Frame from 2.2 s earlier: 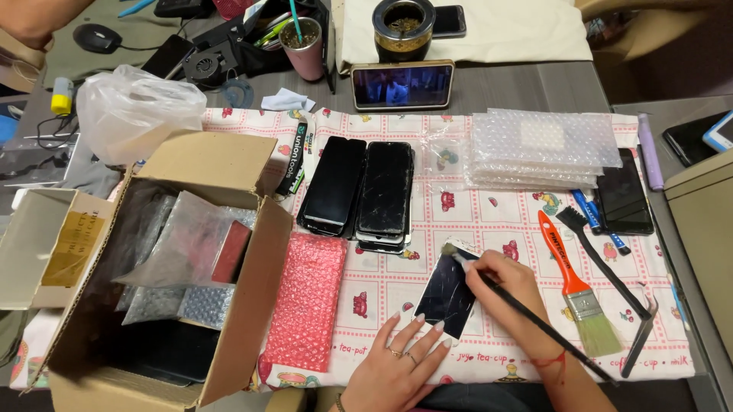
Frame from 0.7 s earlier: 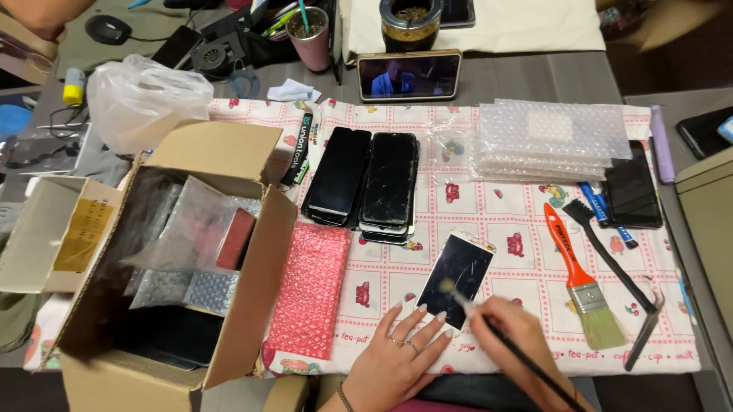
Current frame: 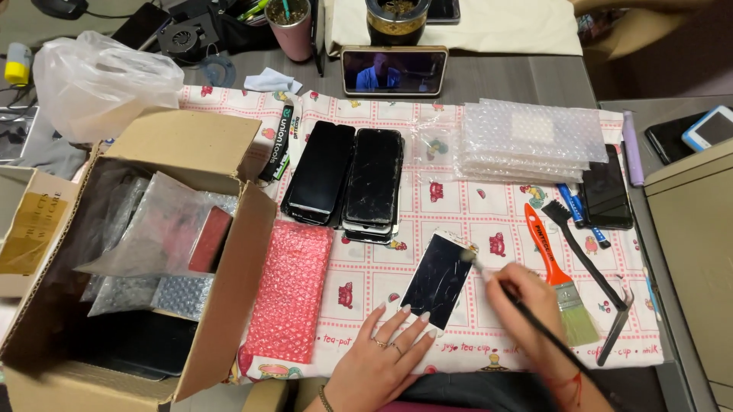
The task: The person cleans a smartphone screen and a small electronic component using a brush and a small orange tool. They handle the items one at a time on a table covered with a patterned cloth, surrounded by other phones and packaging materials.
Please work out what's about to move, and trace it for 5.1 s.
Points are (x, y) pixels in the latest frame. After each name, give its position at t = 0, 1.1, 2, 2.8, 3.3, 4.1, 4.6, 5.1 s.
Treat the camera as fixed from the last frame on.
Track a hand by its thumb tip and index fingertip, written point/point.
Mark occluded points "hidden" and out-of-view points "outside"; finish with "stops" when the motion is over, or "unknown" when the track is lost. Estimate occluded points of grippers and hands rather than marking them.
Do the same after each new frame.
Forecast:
long thin black-handled brush: (543, 332) (482, 374) (501, 349) (536, 345) (571, 320) (542, 268) (533, 300) (502, 308)
right hand: (487, 278)/(496, 298) (429, 330)/(446, 341) (445, 308)/(453, 321) (471, 312)/(488, 319) (477, 262)/(477, 244) (457, 282)/(451, 283) (455, 272)/(452, 279) (446, 274)/(441, 274)

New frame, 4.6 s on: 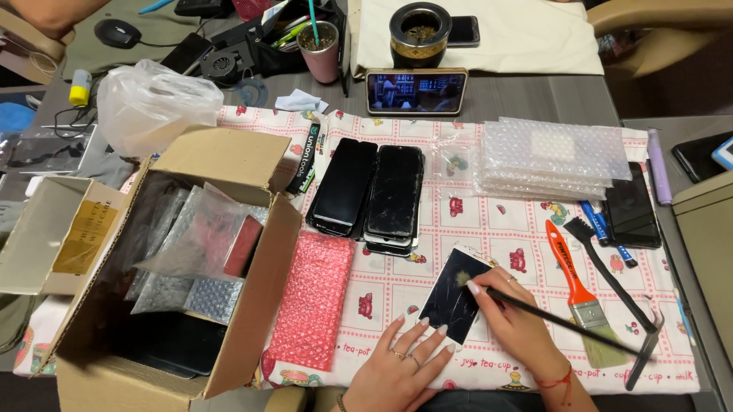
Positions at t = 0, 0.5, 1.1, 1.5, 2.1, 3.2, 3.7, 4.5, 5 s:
long thin black-handled brush: (554, 318) (522, 325) (508, 324) (507, 307) (492, 310) (493, 338) (500, 332) (509, 324) (497, 299)
right hand: (474, 288)/(471, 295) (465, 289)/(460, 289) (458, 293)/(460, 293) (451, 311)/(447, 320) (438, 316)/(437, 323) (439, 308)/(433, 309) (441, 310)/(435, 312) (441, 309)/(438, 311) (443, 320)/(441, 327)

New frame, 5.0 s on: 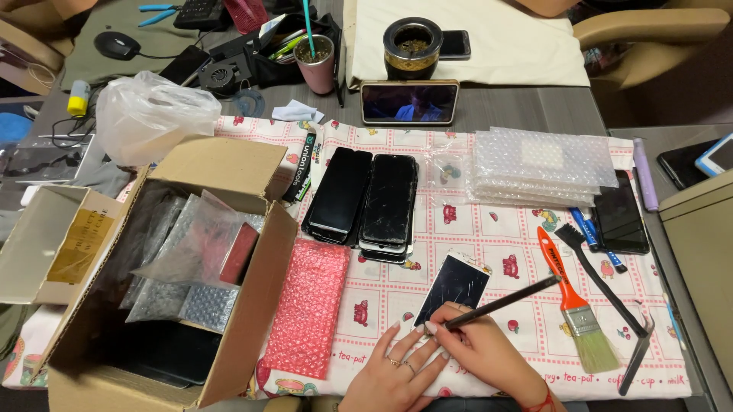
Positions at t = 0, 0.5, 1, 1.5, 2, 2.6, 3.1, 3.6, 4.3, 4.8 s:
long thin black-handled brush: (489, 307) (507, 347) (495, 321) (500, 323) (496, 334) (515, 361) (533, 361) (567, 340) (530, 271) (563, 270)
right hand: (436, 328)/(434, 335) (431, 328)/(429, 334) (433, 324)/(431, 334) (436, 320)/(440, 335) (447, 329)/(446, 336) (442, 337)/(437, 340) (456, 333)/(450, 338) (479, 307)/(473, 310) (463, 268)/(457, 275) (489, 285)/(486, 296)

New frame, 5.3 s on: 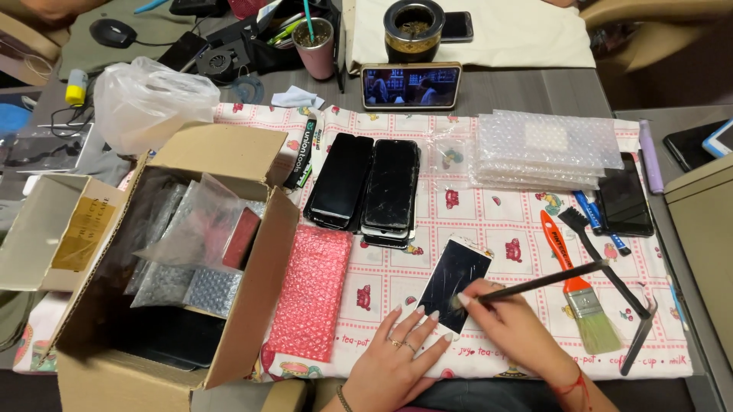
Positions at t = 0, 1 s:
long thin black-handled brush: (529, 285) (530, 319)
right hand: (466, 299)/(464, 309) (462, 284)/(456, 287)

